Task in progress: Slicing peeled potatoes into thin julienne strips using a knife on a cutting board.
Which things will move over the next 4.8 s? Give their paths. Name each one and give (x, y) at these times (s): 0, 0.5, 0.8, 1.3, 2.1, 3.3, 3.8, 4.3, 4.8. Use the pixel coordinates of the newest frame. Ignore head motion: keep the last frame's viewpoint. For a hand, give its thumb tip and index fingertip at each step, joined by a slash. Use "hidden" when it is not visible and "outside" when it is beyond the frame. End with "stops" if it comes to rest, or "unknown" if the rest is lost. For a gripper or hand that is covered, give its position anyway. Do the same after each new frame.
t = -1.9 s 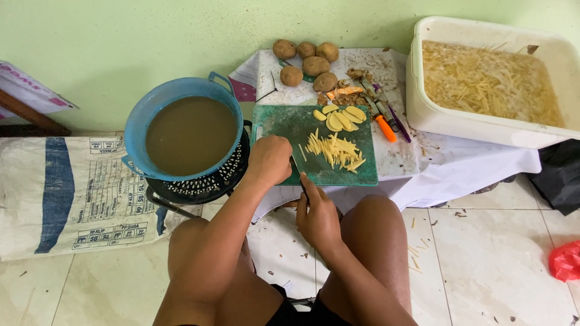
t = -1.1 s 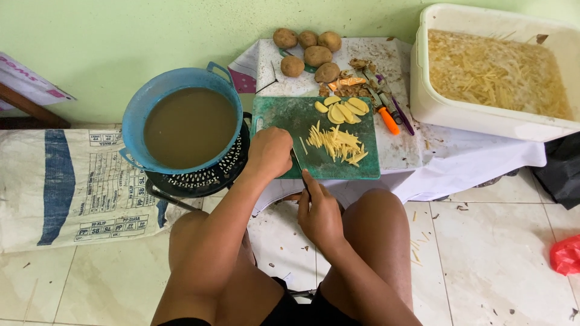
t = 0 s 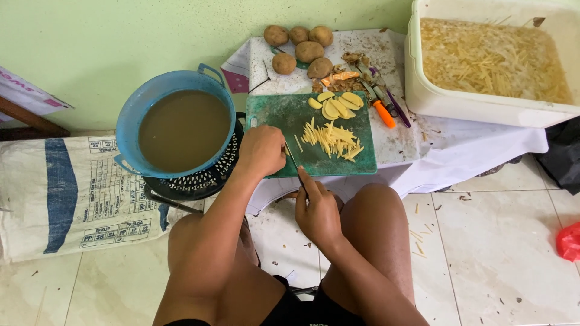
black-handled kitchen knife: (297, 168) (296, 168) (294, 162) (295, 168) (294, 162) (322, 157) (321, 160) (320, 161) (315, 160)
left hand: (279, 152)/(273, 157) (277, 151)/(273, 160) (277, 151)/(272, 159) (277, 151)/(272, 160) (276, 150)/(272, 160) (307, 154)/(313, 142) (312, 158)/(318, 143) (313, 167)/(323, 145) (281, 147)/(282, 144)
right hand: (303, 191)/(298, 170) (302, 189)/(298, 167) (300, 183)/(295, 161) (304, 191)/(299, 169) (301, 184)/(295, 162) (332, 182)/(325, 162) (335, 184)/(324, 166) (331, 185)/(320, 167) (324, 181)/(323, 162)

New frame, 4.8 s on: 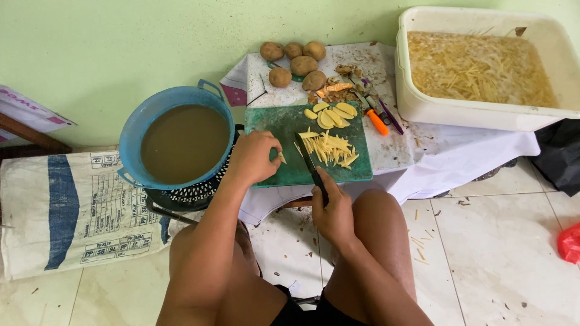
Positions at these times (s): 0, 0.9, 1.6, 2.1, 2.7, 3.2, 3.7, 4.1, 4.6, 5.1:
black-handled kitchen knife: (312, 168) (293, 176) (291, 176) (291, 175) (293, 177) (289, 172) (295, 172) (290, 175) stops
left hand: (279, 157)/(279, 155) (278, 160)/(277, 164) (277, 162)/(275, 167) stops
right hand: (321, 189)/(319, 170) (300, 201)/(295, 177) (299, 203)/(293, 178) (299, 200)/(293, 175) (300, 203)/(294, 179) (297, 196)/(292, 172) (303, 200)/(297, 175) (297, 202)/(292, 176) (295, 196)/(289, 172) (297, 200)/(292, 176)

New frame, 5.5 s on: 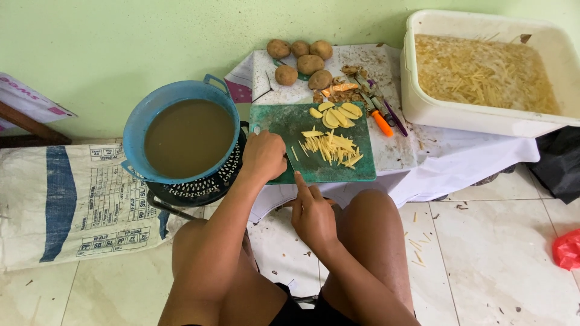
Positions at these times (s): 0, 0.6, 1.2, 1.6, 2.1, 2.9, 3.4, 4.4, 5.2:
black-handled kitchen knife: (295, 172) (299, 174) (295, 175) (293, 172) (299, 182) (307, 185) (313, 184) (317, 172) (339, 169)
left hand: (281, 159)/(278, 163) (275, 153)/(274, 162) (271, 153)/(270, 161) (275, 155)/(273, 160) (279, 153)/(274, 159) (285, 152)/(284, 149) (286, 154)/(286, 147) (289, 137)/(289, 128) (299, 122)/(304, 118)
right hand: (303, 199)/(298, 174) (307, 202)/(302, 177) (303, 203)/(297, 178) (301, 199)/(296, 174) (309, 210)/(303, 186) (320, 215)/(313, 191) (325, 213)/(318, 188) (324, 196)/(319, 174) (349, 194)/(347, 171)

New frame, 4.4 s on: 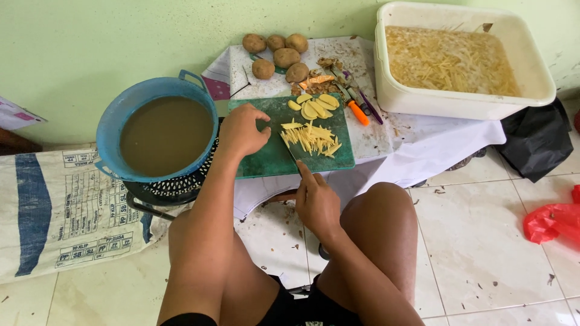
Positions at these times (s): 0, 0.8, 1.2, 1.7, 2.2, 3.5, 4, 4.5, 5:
black-handled kitchen knife: (296, 161) (318, 156) (323, 150) (323, 150) (315, 155) (289, 166) (288, 166) (287, 164) (283, 161)
small peeled potato slice: (294, 105) (294, 105) (296, 105) (288, 107) (272, 128) (271, 150) stops
left hand: (267, 128)/(267, 119) (277, 113)/(282, 110) (292, 104)/(295, 102) (288, 110)/(284, 109) (268, 127)/(272, 124) (269, 148)/(268, 152) (268, 150)/(265, 154) stops
right hand: (305, 184)/(299, 163) (328, 180)/(326, 158) (335, 175)/(333, 153) (334, 175)/(333, 151) (326, 178)/(325, 155) (302, 188)/(293, 166) (299, 189)/(290, 166) (298, 188)/(289, 164) (293, 183)/(285, 161)

